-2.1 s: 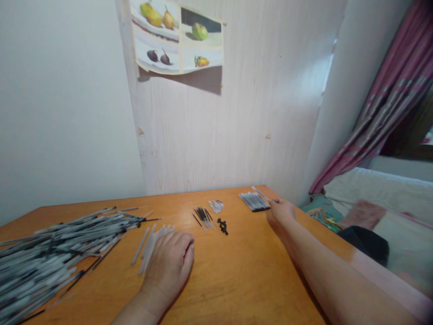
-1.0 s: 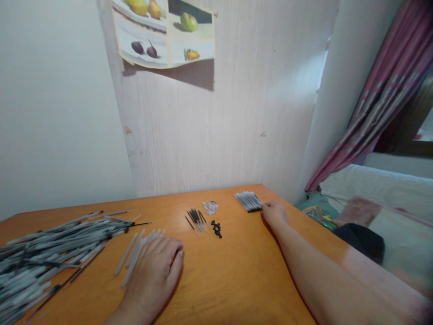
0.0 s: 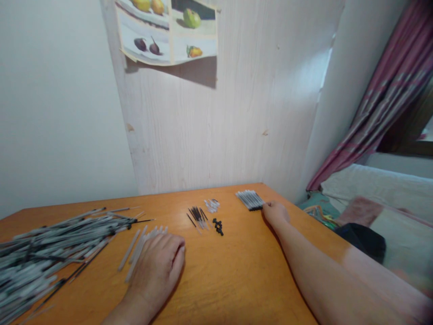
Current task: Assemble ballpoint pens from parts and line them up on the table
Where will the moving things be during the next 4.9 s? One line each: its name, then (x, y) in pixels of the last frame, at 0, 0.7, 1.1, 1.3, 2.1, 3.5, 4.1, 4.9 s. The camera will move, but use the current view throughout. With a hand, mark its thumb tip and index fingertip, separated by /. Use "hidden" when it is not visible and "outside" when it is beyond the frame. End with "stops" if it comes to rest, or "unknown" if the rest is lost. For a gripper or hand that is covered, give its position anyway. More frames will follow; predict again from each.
translucent pen barrel: hidden hidden hidden hidden (163, 251) (169, 236) (160, 228) (158, 228)
left hand: (183, 250)/(183, 252) (182, 248)/(182, 250) (175, 244)/(177, 245) (159, 236)/(161, 236) (127, 229)/(129, 228) (164, 243)/(173, 224) (156, 237)/(163, 232) (155, 235)/(161, 234)
right hand: (265, 205)/(265, 210) (267, 200)/(266, 202) (250, 197)/(248, 199) (235, 202)/(234, 204) (168, 254)/(169, 254) (184, 235)/(189, 239) (203, 219)/(202, 217) (193, 224)/(195, 219)

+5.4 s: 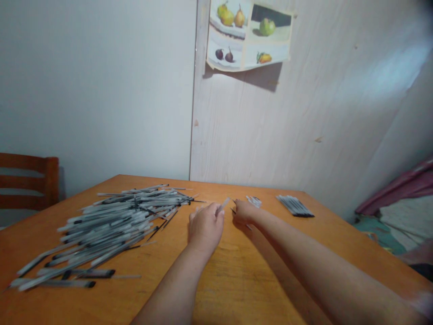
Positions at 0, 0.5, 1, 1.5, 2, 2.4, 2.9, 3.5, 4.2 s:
translucent pen barrel: (221, 208) (224, 214) (223, 212) (220, 208) (229, 216) (232, 220) (232, 221) (236, 226) (240, 234)
thin black ink refill: hidden (234, 211) (238, 216) (245, 214) (265, 195) (274, 198) (271, 203) (262, 212) (247, 229)
left hand: (222, 213)/(222, 214) (231, 213)/(231, 216) (230, 208)/(230, 208) (223, 205)/(223, 203) (236, 214)/(236, 214) (240, 225)/(242, 225) (241, 227)/(241, 226) (244, 231)/(246, 234) (251, 229)/(249, 233)

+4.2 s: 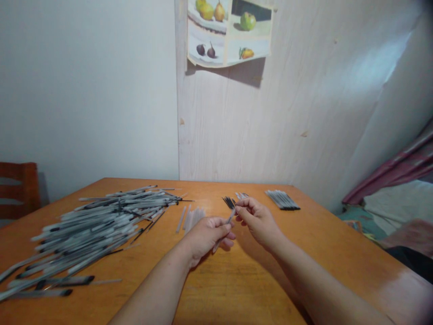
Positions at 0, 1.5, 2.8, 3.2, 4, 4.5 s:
small black end plug: hidden (253, 223) (257, 226) (257, 225) (257, 222) (251, 207)
right hand: (237, 208)/(237, 210) (256, 227)/(261, 227) (258, 230)/(263, 229) (259, 225)/(261, 225) (258, 219)/(261, 218) (253, 209)/(254, 209)

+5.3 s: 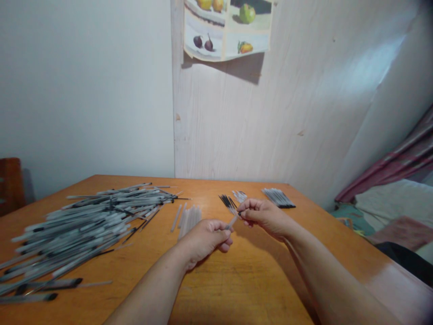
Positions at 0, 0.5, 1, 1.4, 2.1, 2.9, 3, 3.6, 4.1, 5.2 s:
right hand: (242, 216)/(240, 213) (240, 217)/(239, 215) (241, 220)/(239, 218) (241, 220)/(239, 218) (238, 217)/(245, 223) (239, 211)/(242, 218) (239, 214)/(242, 220) (240, 209)/(242, 218) (235, 212)/(247, 223) (236, 212)/(246, 223)

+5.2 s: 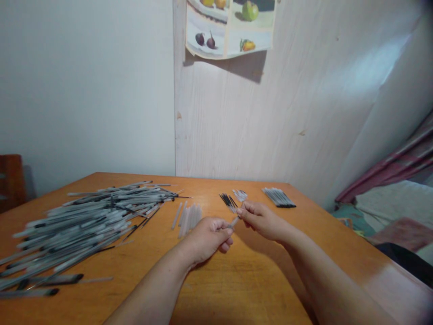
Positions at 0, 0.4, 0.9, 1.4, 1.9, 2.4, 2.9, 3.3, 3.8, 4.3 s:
right hand: (237, 211)/(246, 222) (238, 209)/(250, 222) (241, 210)/(241, 217) (237, 210)/(243, 218) (236, 208)/(243, 218) (240, 206)/(238, 212) stops

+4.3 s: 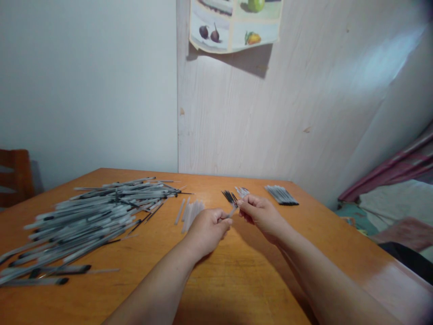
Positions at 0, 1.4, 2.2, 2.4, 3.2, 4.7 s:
translucent pen barrel: (225, 219) (204, 202) (204, 201) (203, 201) (199, 198) (210, 203)
small black end plug: hidden (198, 182) (198, 181) (197, 181) (186, 183) (197, 186)
small clear pen tip: hidden hidden (242, 193) (242, 193) (224, 216) (224, 220)
left hand: (234, 221)/(230, 229) (210, 196)/(209, 201) (208, 195)/(208, 202) (208, 195)/(208, 202) (204, 192)/(202, 197) (216, 197)/(213, 203)
right hand: (238, 201)/(242, 210) (247, 201)/(246, 200) (243, 204)/(244, 205) (243, 201)/(245, 203) (224, 220)/(229, 222) (224, 222)/(226, 225)

